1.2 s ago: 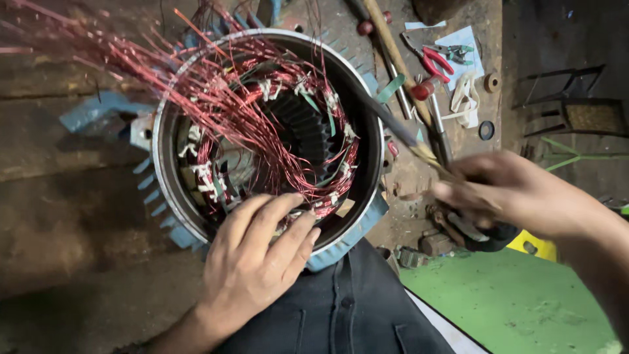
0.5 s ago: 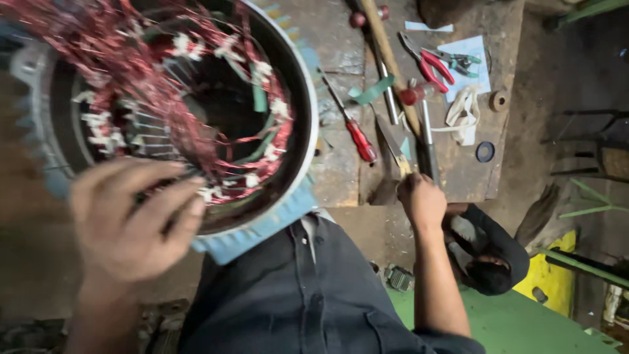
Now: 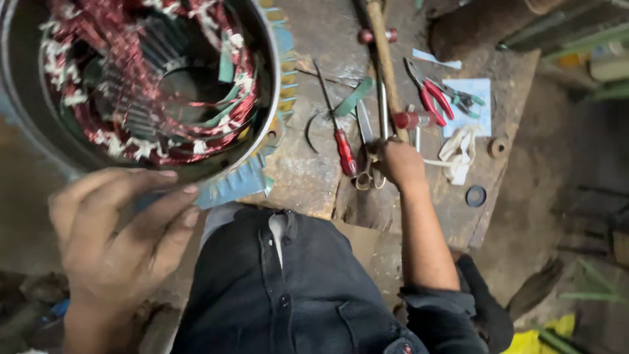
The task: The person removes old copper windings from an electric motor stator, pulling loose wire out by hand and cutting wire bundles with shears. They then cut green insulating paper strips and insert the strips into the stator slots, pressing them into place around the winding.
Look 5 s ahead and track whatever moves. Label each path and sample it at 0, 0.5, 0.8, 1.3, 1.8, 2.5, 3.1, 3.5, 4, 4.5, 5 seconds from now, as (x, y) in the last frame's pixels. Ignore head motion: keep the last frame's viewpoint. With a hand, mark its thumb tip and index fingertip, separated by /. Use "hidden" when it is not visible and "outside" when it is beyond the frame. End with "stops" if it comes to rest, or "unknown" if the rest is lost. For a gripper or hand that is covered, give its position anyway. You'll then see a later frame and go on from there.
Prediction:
green insulating paper strip: (354, 97) (354, 97) (339, 96) (345, 93) (373, 100) (356, 163) (306, 164) (341, 100) (291, 9) (279, 16) (293, 15)
left hand: (191, 208)/(182, 196) (207, 216)/(197, 205) (253, 189)/(249, 169) (280, 178)/(278, 158) (298, 190)/(292, 167) (321, 190)/(324, 168) (282, 183)/(288, 161) (254, 196)/(264, 159) (210, 127)/(200, 102) (216, 116)/(201, 89) (221, 100)/(215, 79)
right hand: (369, 156)/(375, 145) (350, 82)/(353, 69) (339, 90)/(339, 78) (348, 82)/(349, 77) (397, 78)/(393, 78) (387, 140)/(395, 131) (369, 151)/(380, 132) (316, 150)/(305, 140) (285, 64)/(253, 52) (272, 62)/(249, 53) (269, 94)/(261, 61)

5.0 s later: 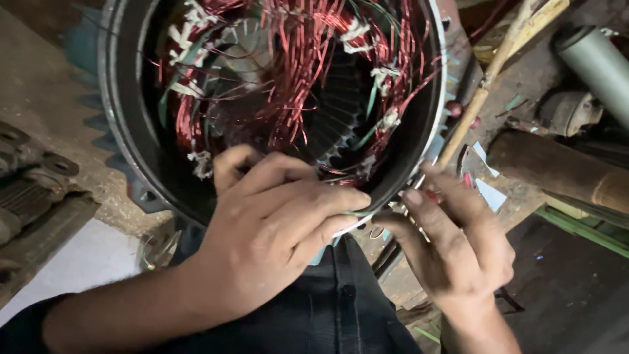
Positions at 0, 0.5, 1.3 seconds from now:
green insulating paper strip: (454, 155) (469, 170) (444, 153)
left hand: (349, 222)/(359, 201) (318, 230)/(314, 190) (325, 198)/(334, 166)
right hand: (383, 214)/(406, 197) (409, 191)/(404, 180) (390, 185)/(391, 173)

